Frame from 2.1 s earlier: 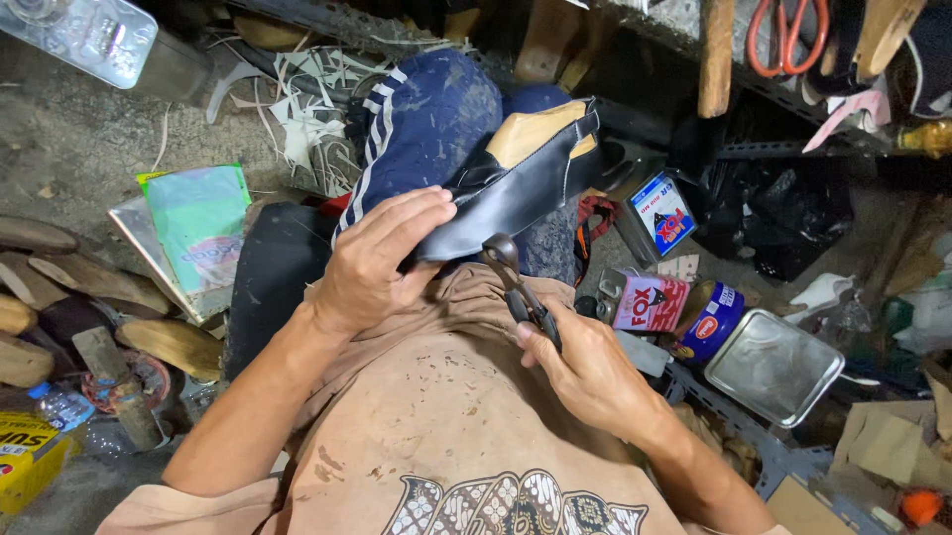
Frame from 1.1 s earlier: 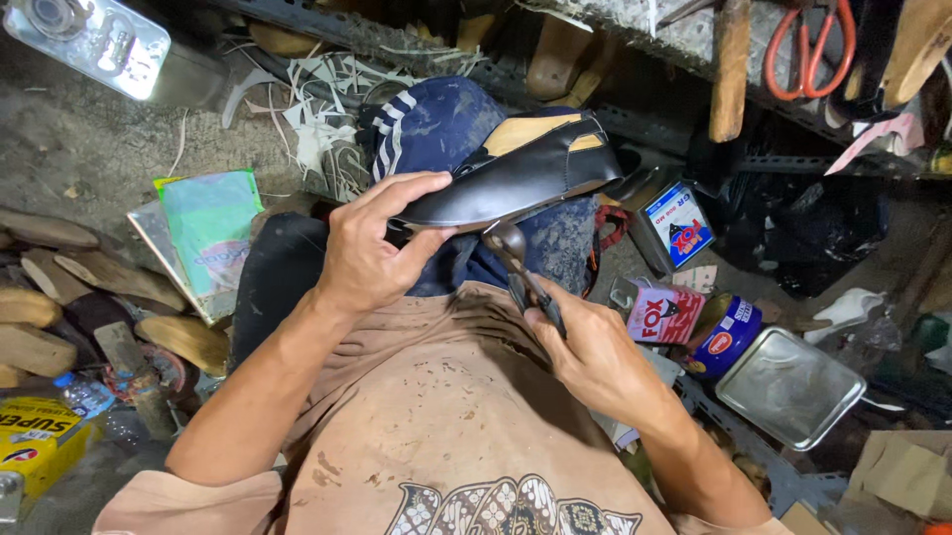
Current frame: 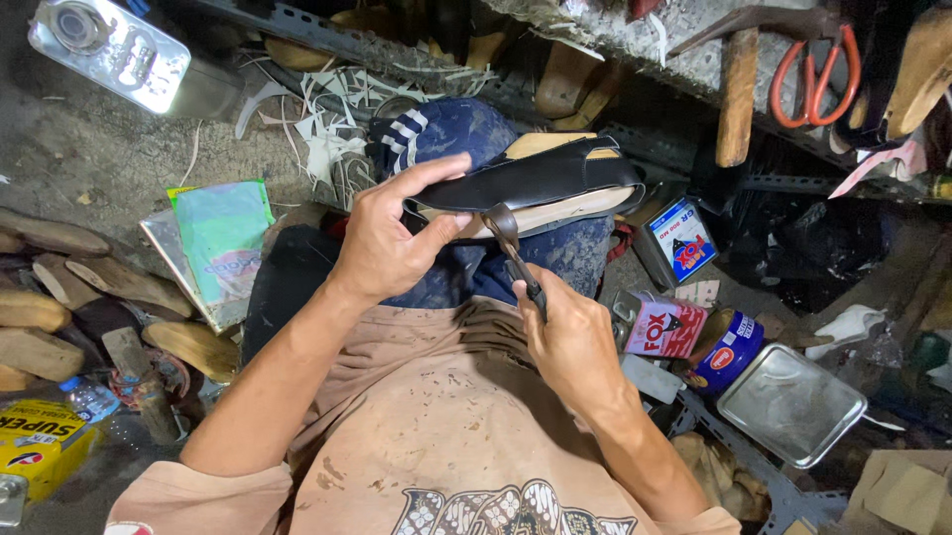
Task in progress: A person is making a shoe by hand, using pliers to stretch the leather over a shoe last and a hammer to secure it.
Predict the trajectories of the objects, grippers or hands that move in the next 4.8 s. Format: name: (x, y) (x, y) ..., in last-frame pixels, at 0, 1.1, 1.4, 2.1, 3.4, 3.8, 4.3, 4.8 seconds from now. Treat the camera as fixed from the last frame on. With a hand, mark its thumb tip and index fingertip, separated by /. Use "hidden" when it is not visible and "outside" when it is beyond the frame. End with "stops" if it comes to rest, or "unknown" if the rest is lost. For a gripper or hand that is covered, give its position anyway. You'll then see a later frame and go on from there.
black leather shoe on wooden last: (528, 181) (531, 186) (541, 194) (529, 193) (525, 291) (511, 268) (479, 221) (477, 225)
metal lasting pliers: (515, 253) (501, 272) (507, 273) (507, 252) (592, 288) stops
left hand: (469, 216)/(468, 171) (472, 248)/(468, 188) (480, 227)/(471, 193) (461, 242)/(466, 213) (498, 332)/(531, 287) (451, 280)/(516, 261) (419, 175)/(504, 152) (412, 179)/(500, 169)
right hand: (527, 293)/(521, 277) (513, 299)/(503, 300) (515, 306)/(504, 299) (524, 294)/(522, 256) (573, 290)/(559, 297) stops

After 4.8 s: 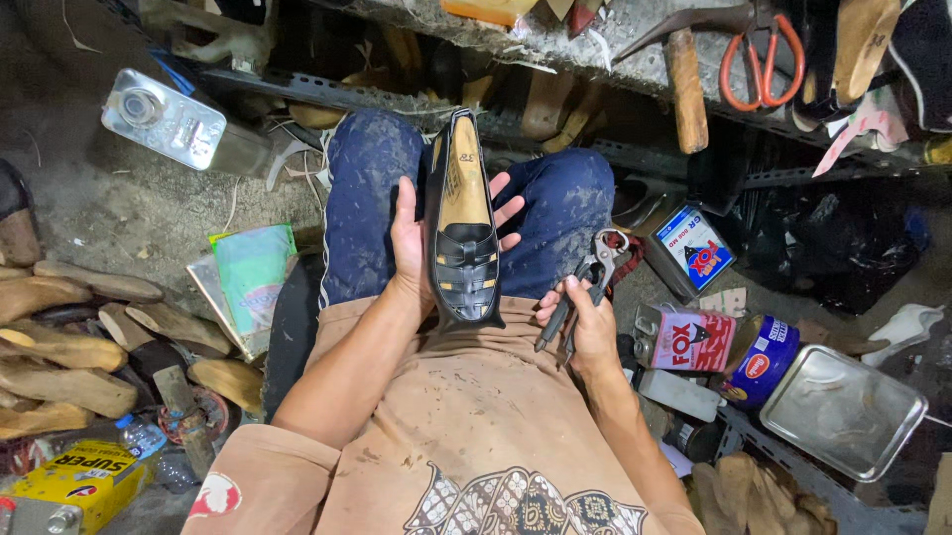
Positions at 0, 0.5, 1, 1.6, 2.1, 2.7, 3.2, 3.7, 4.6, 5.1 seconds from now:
black leather shoe on wooden last: (463, 223) (463, 231) (464, 243) (463, 290) (460, 224) (502, 205) (500, 225) (383, 251) (351, 235) (353, 239)
metal lasting pliers: (588, 285) (585, 284) (584, 286) hidden hidden (550, 360) stops
left hand: (401, 187)/(477, 172) (405, 189)/(479, 173) (406, 196)/(491, 180) (412, 246)/(477, 221) (466, 272)/(500, 229) (550, 253)/(545, 191) (319, 249)/(367, 226) (329, 224)/(406, 182) (284, 227)/(342, 168) (290, 226)/(351, 166)
right hand: (570, 287)/(559, 294) (571, 287)/(558, 294) (569, 291)/(556, 307) (575, 306)/(554, 256) (544, 290)/(563, 230) (574, 241)/(576, 196) (592, 259)/(590, 208) (511, 205)/(525, 155) (527, 209)/(534, 176) (527, 208)/(534, 175)

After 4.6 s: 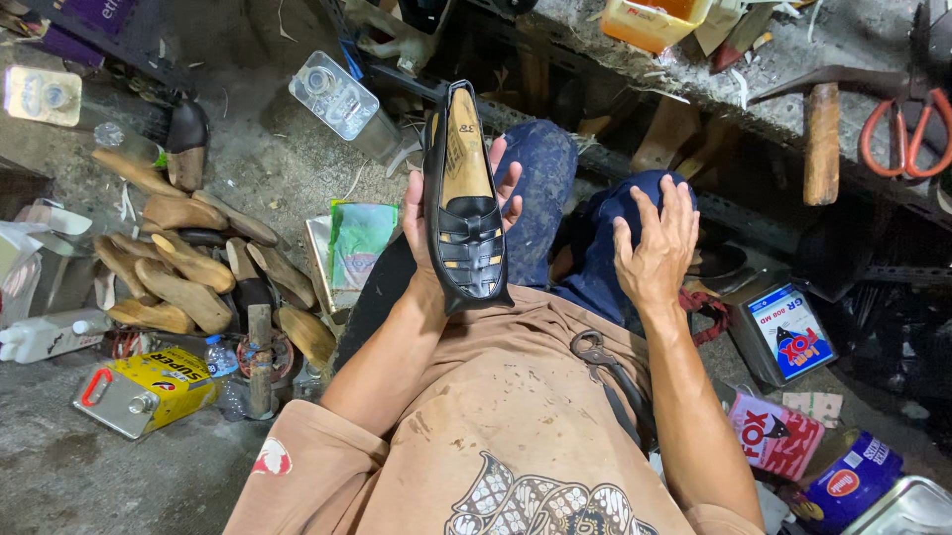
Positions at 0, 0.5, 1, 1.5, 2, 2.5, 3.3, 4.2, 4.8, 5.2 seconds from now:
black leather shoe on wooden last: (466, 201) (467, 204) (479, 210) (502, 239) (613, 230) (612, 209) (617, 210) (719, 195) (671, 224) (675, 174)
metal lasting pliers: (610, 374) (610, 374) (610, 374) (610, 374) (610, 374) (610, 374) (610, 374) (670, 376) (664, 334) (657, 274)
left hand: (416, 179)/(475, 143) (421, 179)/(484, 142) (432, 187)/(498, 149) (461, 197)/(571, 202) (560, 170)/(586, 146) (669, 263)/(681, 220) (665, 253)/(685, 221) (696, 248)/(741, 142) (641, 270)/(685, 171) (674, 228)/(692, 113)
right hand: (619, 228)/(635, 199) (621, 227)/(635, 198) (620, 226)/(634, 196) (608, 234)/(638, 186) (673, 266)/(693, 228) (689, 250)/(689, 219) (679, 251)/(691, 223) (692, 402)/(635, 373) (662, 368)/(645, 340) (648, 294)/(661, 269)

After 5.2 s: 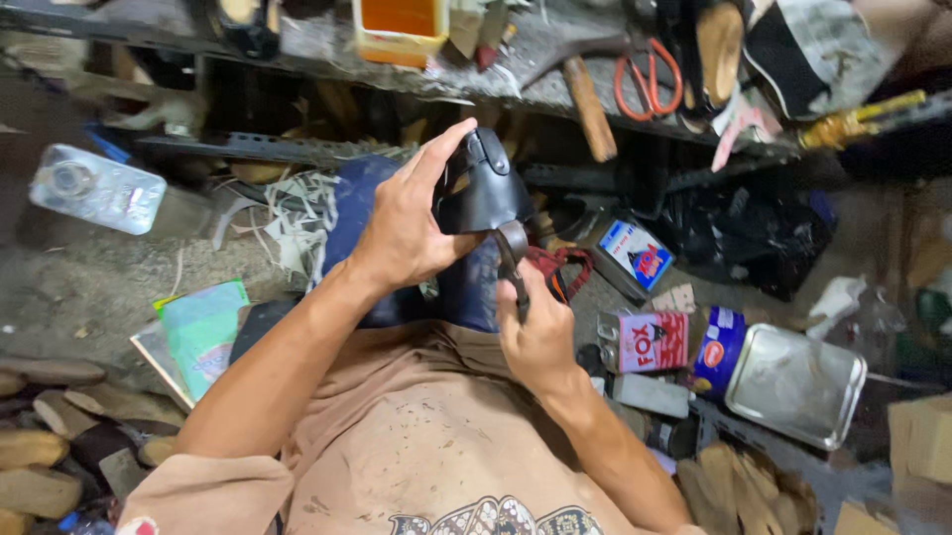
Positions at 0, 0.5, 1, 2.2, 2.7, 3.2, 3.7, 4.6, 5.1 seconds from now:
black leather shoe on wooden last: (483, 190) (414, 234) (452, 217) (451, 209) (449, 209) (447, 211) (436, 210) (461, 188) (455, 187)
metal lasting pliers: (513, 267) (508, 364) stops
left hand: (502, 238)/(475, 131) (496, 289)/(500, 198) (481, 248)/(479, 214) (505, 233)/(498, 200) (497, 232)/(494, 200) (472, 254)/(466, 197) (496, 254)/(482, 185) (472, 190)/(463, 169) (469, 194)/(458, 172)
right hand: (509, 296)/(512, 268) (539, 338)/(541, 302) (523, 242)/(535, 202) (522, 235)/(516, 186) (509, 237)/(515, 191) (510, 228)/(510, 201) (505, 226)/(507, 198) (573, 200)/(572, 175) (591, 104)/(588, 88)

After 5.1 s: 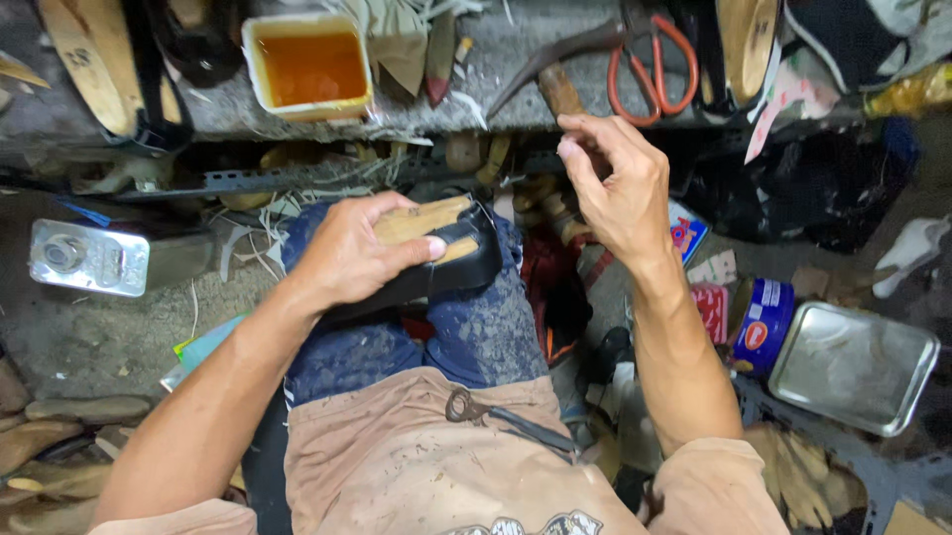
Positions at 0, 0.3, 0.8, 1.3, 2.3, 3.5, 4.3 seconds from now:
left hand: (436, 258)/(424, 228) (437, 261)/(428, 227) (423, 269)/(414, 248) (440, 263)/(428, 245) (435, 271)/(428, 237) (432, 284)/(426, 247) (430, 271)/(418, 255)
right hand: (564, 149)/(558, 129) (509, 109)/(500, 91) (681, 19)/(671, 10) outside/(642, 12) (491, 253)/(498, 252) (488, 265)/(493, 265) (551, 117)/(579, 76)

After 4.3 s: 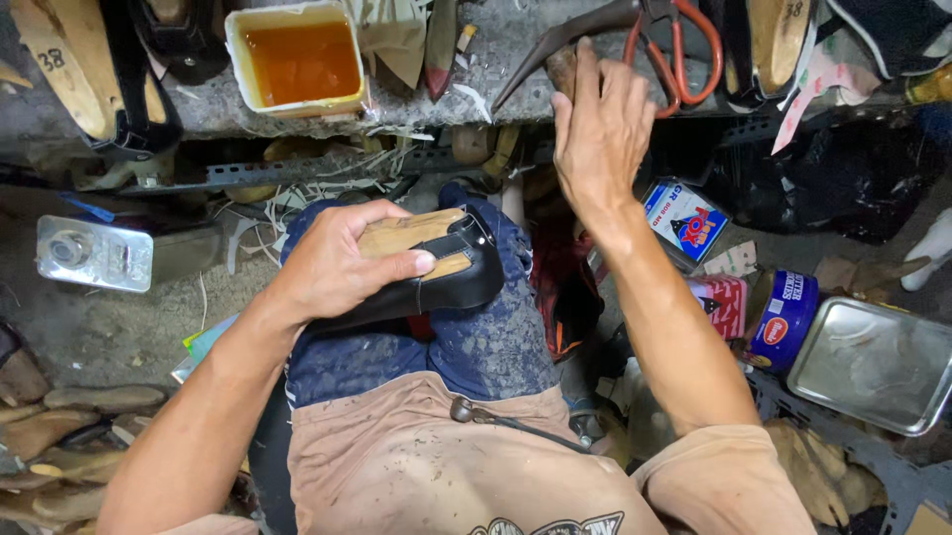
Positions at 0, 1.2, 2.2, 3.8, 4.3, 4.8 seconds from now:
black leather shoe on wooden last: (416, 265) (422, 263) (418, 260) hidden hidden (403, 337)
wooden-handled hammer: (568, 71) (584, 272) (622, 292) hidden hidden (599, 73)
left hand: (429, 268)/(417, 250) (433, 274)/(428, 242) (431, 265)/(425, 239) (362, 326)/(375, 274) (228, 371)/(249, 335) (284, 359)/(358, 331)
right hand: (559, 99)/(589, 53) (562, 285)/(565, 305) (587, 293)/(559, 323) (558, 30)/outside unknown

